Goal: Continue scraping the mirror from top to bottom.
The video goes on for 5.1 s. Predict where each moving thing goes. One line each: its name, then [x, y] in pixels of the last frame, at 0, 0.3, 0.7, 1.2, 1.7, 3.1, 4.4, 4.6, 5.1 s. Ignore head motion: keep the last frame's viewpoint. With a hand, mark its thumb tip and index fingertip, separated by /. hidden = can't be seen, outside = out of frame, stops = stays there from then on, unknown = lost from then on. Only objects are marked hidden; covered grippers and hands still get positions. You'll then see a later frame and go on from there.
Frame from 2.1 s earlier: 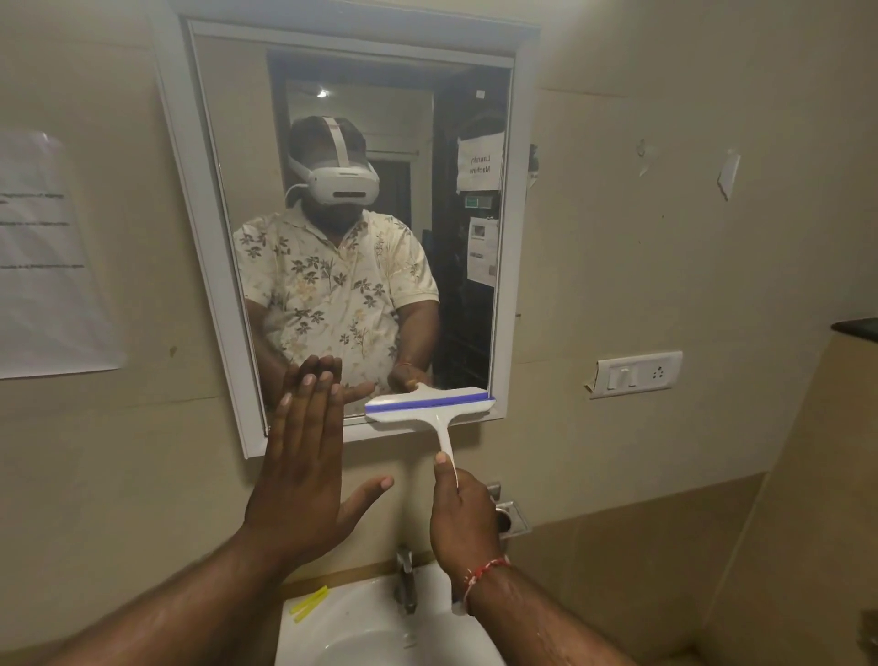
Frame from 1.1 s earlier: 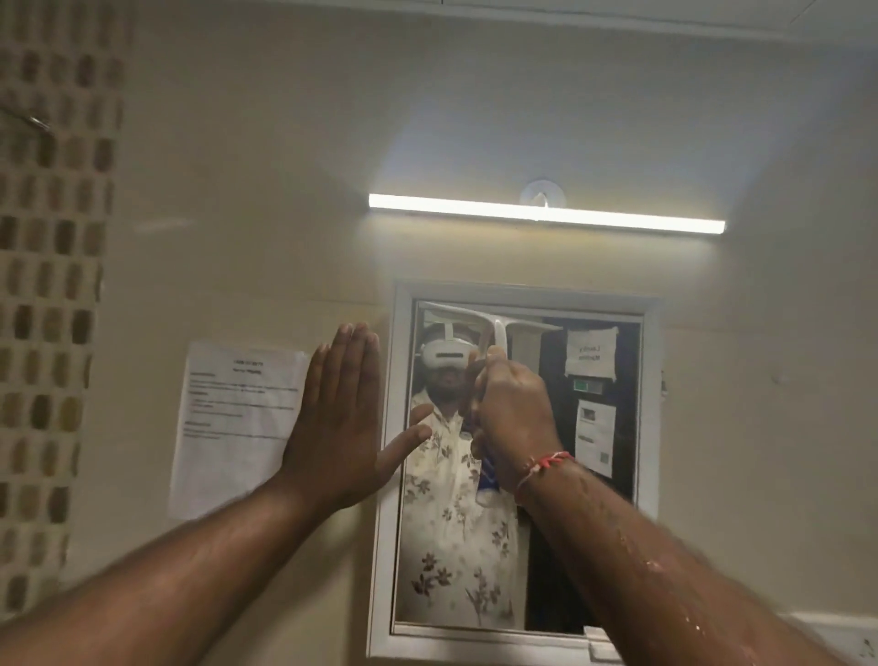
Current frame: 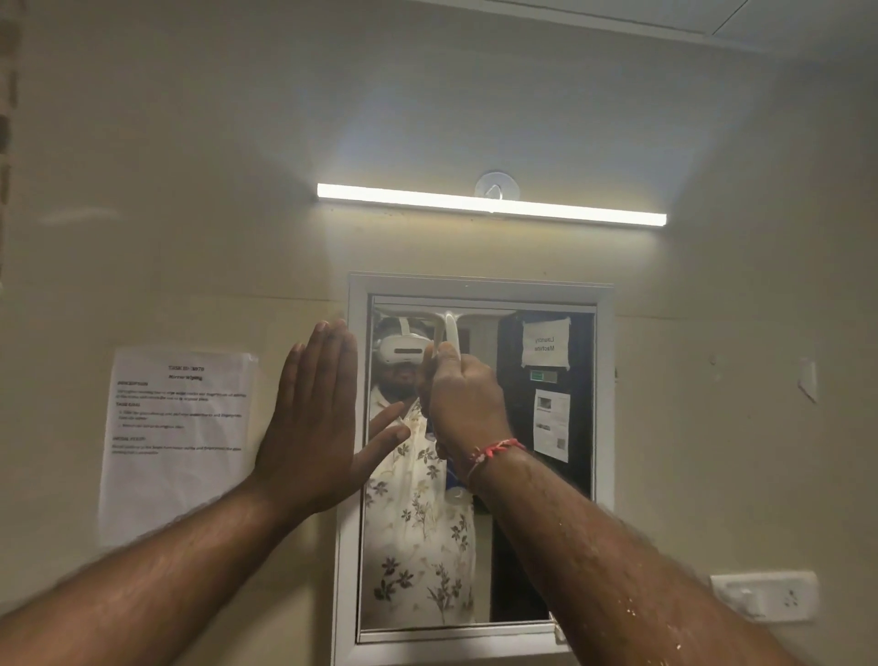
white squeegee with blue blade: [451, 330] [451, 344] [448, 408] [445, 483] [447, 574] [480, 454] [501, 376] [500, 403] [489, 530]
left hand: [400, 425]/[348, 337] [404, 437]/[351, 347] [403, 489]/[352, 396] [396, 574]/[346, 475] outside/[356, 555] [418, 612]/[356, 517] [449, 462]/[402, 375] [449, 497]/[402, 406] [447, 597]/[391, 503]
right hand: [453, 340]/[432, 358] [450, 358]/[430, 376] [447, 430]/[428, 449] [444, 517]/[418, 531] [448, 623]/[426, 655] [483, 500]/[453, 525] [501, 398]/[476, 414] [502, 428]/[479, 447] [493, 570]/[465, 593]

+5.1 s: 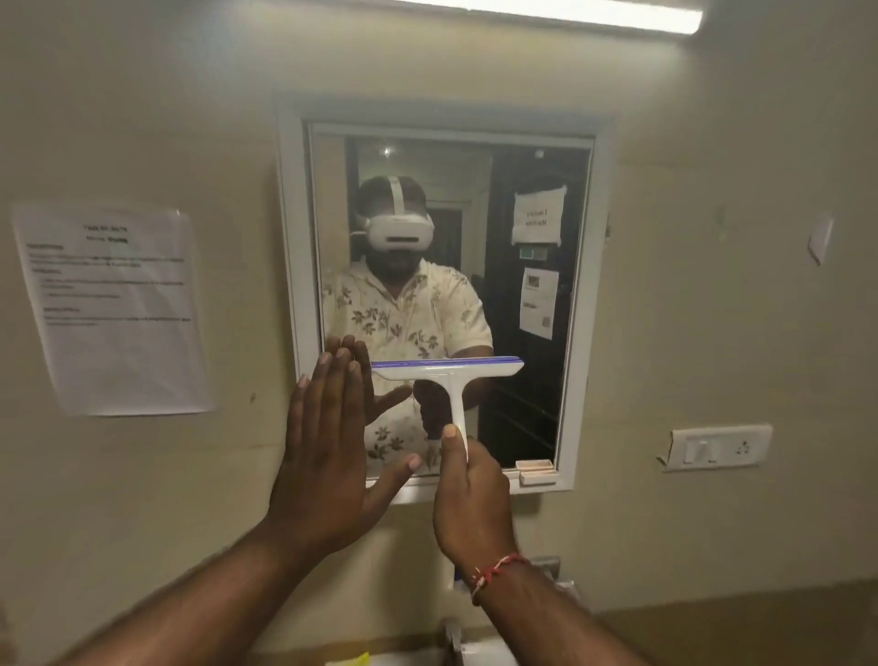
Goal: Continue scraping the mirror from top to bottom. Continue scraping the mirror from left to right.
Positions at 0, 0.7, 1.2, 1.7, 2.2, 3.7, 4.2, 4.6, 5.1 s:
white squeegee with blue blade: [454, 389] [453, 487] [454, 498] [518, 265] [529, 157] [516, 356] [508, 455] [507, 491] [408, 352]
left hand: [410, 450]/[349, 365] [396, 542]/[340, 456] [396, 560]/[340, 475] [423, 448]/[358, 351] [465, 291]/[402, 182] [457, 447]/[397, 353] [444, 527]/[390, 431] [439, 556]/[390, 459] [389, 453]/[319, 348]
right hand: [456, 425]/[428, 446] [455, 533]/[434, 564] [458, 543]/[439, 580] [519, 305]/[493, 342] [530, 170]/[491, 217] [518, 381]/[489, 419] [514, 489]/[488, 527] [512, 525]/[490, 566] [439, 388]/[469, 420]

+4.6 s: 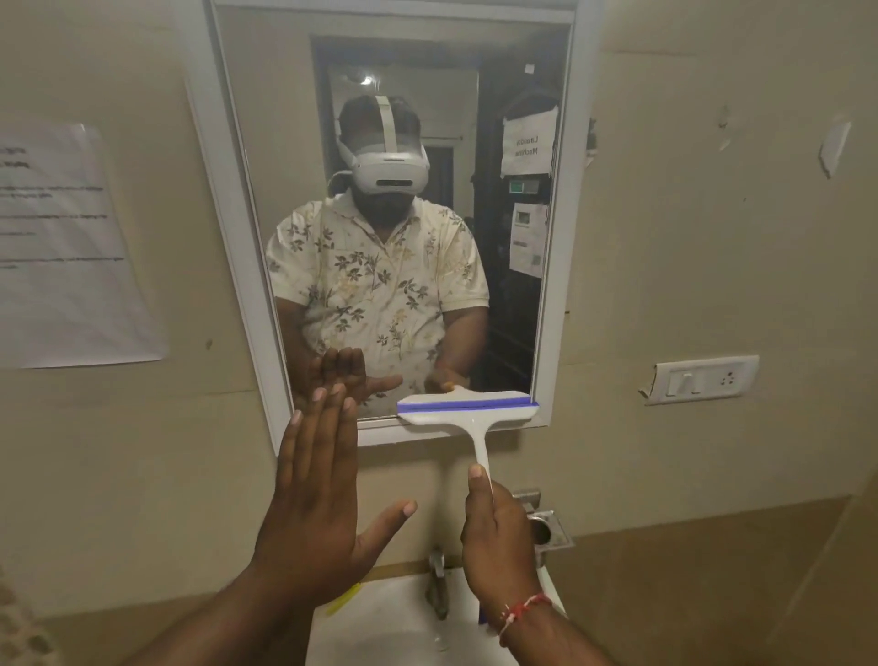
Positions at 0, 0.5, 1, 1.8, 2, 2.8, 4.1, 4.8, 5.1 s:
white squeegee with blue blade: [477, 431] [350, 282] [223, 90] [255, 112] [259, 117] [403, 126] [526, 149] [308, 267] [287, 269]
left hand: [405, 497]/[350, 403] [338, 395]/[249, 281] [269, 255]/[135, 111] [315, 206]/[206, 59] [318, 209]/[211, 65] [401, 209]/[323, 72] [407, 281]/[323, 149] [275, 327]/[172, 217] [285, 327]/[185, 218]
right hand: [482, 464]/[459, 504] [382, 321]/[427, 358] [244, 104]/[300, 128] [262, 114]/[345, 154] [266, 118]/[344, 154] [422, 125]/[449, 144] [575, 154]/[598, 186] [320, 267]/[373, 274] [293, 267]/[339, 271]

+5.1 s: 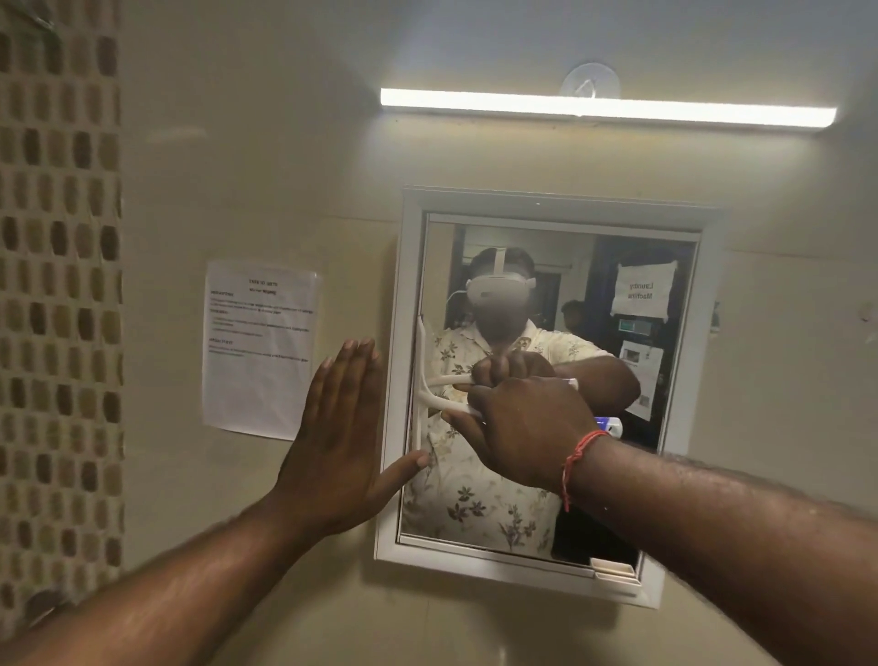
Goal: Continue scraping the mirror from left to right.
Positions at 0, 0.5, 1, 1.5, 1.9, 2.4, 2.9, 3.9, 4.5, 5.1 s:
white squeegee with blue blade: [436, 401] [432, 402] [435, 404] [436, 404] [443, 406] [436, 408] [453, 410] [668, 444] [531, 473] [431, 487]
left hand: [423, 447]/[376, 353] [412, 450]/[364, 360] [418, 450]/[371, 361] [422, 454]/[376, 364] [421, 460]/[374, 370] [429, 458]/[384, 369] [439, 463]/[392, 373] [542, 489]/[493, 385] [469, 511]/[422, 413] [405, 525]/[361, 433]
right hand: [445, 404]/[473, 407] [443, 405]/[473, 413] [447, 406]/[474, 412] [445, 406]/[475, 414] [456, 408]/[480, 407] [444, 410]/[460, 408] [469, 414]/[493, 417] [700, 462]/[737, 483] [558, 492]/[588, 500] [449, 503]/[485, 512]

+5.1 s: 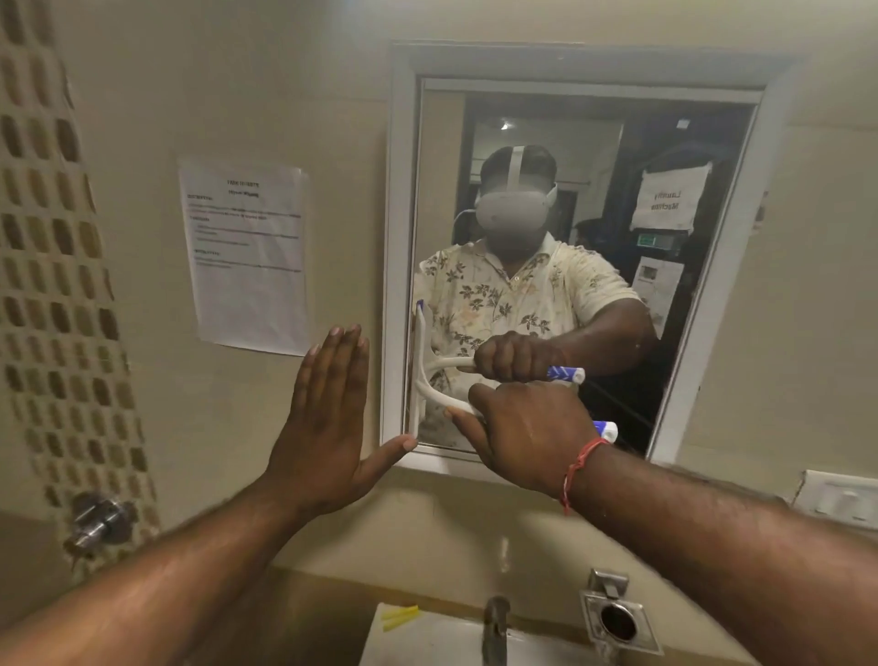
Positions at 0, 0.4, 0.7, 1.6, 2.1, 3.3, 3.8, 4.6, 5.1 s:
white squeegee with blue blade: [432, 394] [429, 393] [463, 402] [632, 425] [665, 430] [683, 100] [672, 136] [600, 406] [587, 471]
left hand: [406, 431]/[357, 341] [411, 427]/[365, 339] [431, 429]/[383, 338] [521, 457]/[478, 360] [537, 451]/[494, 354] [536, 335]/[490, 203] [506, 370]/[467, 246] [480, 490]/[440, 385] [468, 537]/[431, 432]
right hand: [450, 409]/[489, 418] [449, 401]/[483, 416] [484, 414]/[515, 422] [671, 448]/[684, 450] [700, 452]/[727, 464] [686, 117]/[637, 164] [674, 153]/[638, 197] [602, 434]/[564, 469] [587, 498]/[557, 538]

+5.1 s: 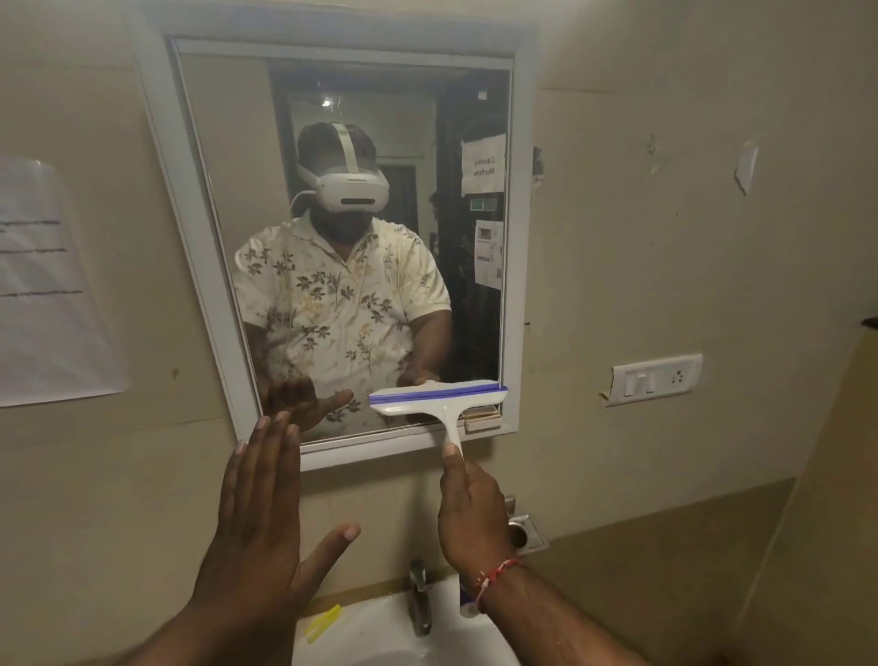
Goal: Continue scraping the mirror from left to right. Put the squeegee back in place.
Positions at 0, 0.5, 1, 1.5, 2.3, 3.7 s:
white squeegee with blue blade: [449, 419] [450, 441] [437, 520] outside outside outside
left hand: [352, 518]/[293, 430] [357, 533]/[295, 448] [328, 589]/[250, 516] outside outside outside
right hand: [454, 443]/[437, 487] [454, 464]/[444, 510] [448, 557]/[443, 594] outside outside outside

